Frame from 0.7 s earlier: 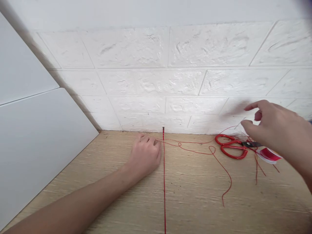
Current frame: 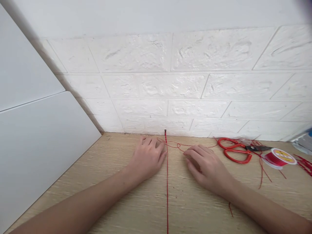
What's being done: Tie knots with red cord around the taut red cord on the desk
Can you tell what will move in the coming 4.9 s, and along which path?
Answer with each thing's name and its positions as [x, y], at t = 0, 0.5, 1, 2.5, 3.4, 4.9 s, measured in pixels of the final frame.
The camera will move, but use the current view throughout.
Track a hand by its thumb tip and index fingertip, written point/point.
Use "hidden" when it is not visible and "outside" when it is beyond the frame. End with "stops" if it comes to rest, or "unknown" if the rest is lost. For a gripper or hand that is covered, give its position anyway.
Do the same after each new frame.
thin red knotting cord: [176, 144] [174, 146] [171, 147] [170, 153] [162, 148] [179, 155]
left hand: [166, 152]/[164, 146] [165, 153]/[163, 148] [167, 156]/[168, 152] [168, 159]/[172, 157] [151, 154]/[146, 150] [177, 152]/[179, 155]
right hand: [189, 161]/[185, 158] [186, 168]/[176, 161] [186, 167]/[183, 161] [182, 181]/[171, 165] [184, 179]/[172, 168] [191, 154]/[185, 153]

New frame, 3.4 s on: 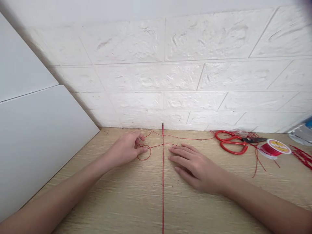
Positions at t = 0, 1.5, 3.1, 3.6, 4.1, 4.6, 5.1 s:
thin red knotting cord: [158, 142] [175, 147] [168, 150] [168, 148] [169, 151] [173, 152] [175, 152]
left hand: [148, 148]/[143, 144] [172, 143]/[174, 147] unknown
right hand: [180, 170]/[168, 160] [187, 147]/[182, 146] [182, 162]/[177, 162] [182, 157]/[175, 152] [182, 160]/[175, 155] [190, 145]/[194, 150] [196, 137]/[195, 135]

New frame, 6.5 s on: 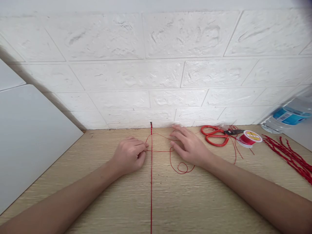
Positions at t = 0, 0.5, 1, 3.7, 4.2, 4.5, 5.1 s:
thin red knotting cord: [165, 148] [165, 148] [165, 147] [164, 140] [164, 142] stops
right hand: [174, 143]/[171, 137] [177, 137]/[177, 128] [177, 138]/[175, 130] [177, 137]/[173, 132] [180, 136]/[176, 130] [183, 135]/[185, 138] [176, 136]/[175, 133]

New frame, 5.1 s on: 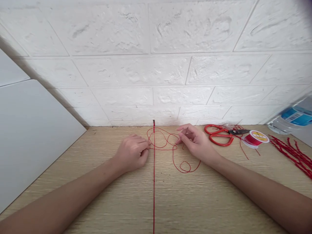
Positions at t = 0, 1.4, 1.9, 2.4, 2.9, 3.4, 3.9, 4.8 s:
thin red knotting cord: [167, 141] [161, 141] [162, 142] [161, 143] [160, 143] [159, 142] stops
left hand: [145, 148]/[150, 151] [146, 148]/[151, 151] [146, 149]/[150, 151] [146, 148]/[151, 151] [145, 149]/[152, 149] [146, 149]/[152, 150] [151, 142]/[150, 144] [151, 143]/[149, 145]
right hand: [179, 135]/[178, 131] [166, 150]/[161, 150] [166, 163]/[169, 168] [162, 167]/[166, 169] [161, 165]/[163, 163] [160, 164]/[160, 159] [159, 165]/[160, 158] [159, 163]/[156, 153]

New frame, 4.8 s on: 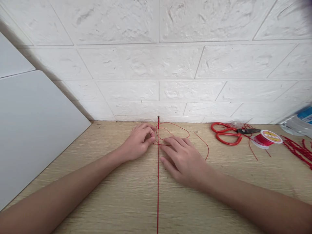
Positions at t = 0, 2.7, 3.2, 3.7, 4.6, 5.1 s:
thin red knotting cord: [163, 137] [154, 144] stops
left hand: [155, 138]/[153, 141] [141, 140]/[139, 138] unknown
right hand: [163, 159]/[160, 149] [164, 156]/[162, 153] [165, 156]/[163, 153] [165, 155]/[163, 154] [166, 154]/[164, 153] [170, 149]/[169, 148]

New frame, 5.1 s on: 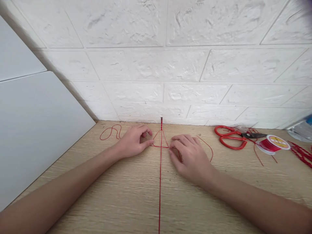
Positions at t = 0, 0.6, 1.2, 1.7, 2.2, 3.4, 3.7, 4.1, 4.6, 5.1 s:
thin red knotting cord: [158, 146] [159, 145] [161, 145] [161, 143] [161, 141] [162, 137] [161, 132] stops
left hand: [154, 140]/[152, 137] [152, 152]/[153, 154] [154, 149]/[153, 148] [153, 145]/[152, 146] [153, 146]/[156, 144] [153, 143]/[154, 140] [150, 137]/[148, 136] [150, 136]/[151, 132] [158, 134]/[158, 134] [158, 132]/[156, 135]
right hand: [173, 150]/[171, 150] [170, 157]/[167, 156] [169, 157]/[166, 151] [170, 154]/[167, 148] [169, 155]/[164, 143] [171, 151]/[169, 139] [173, 147]/[173, 136] [174, 146]/[174, 131] [164, 134]/[164, 134] [165, 132]/[166, 135]

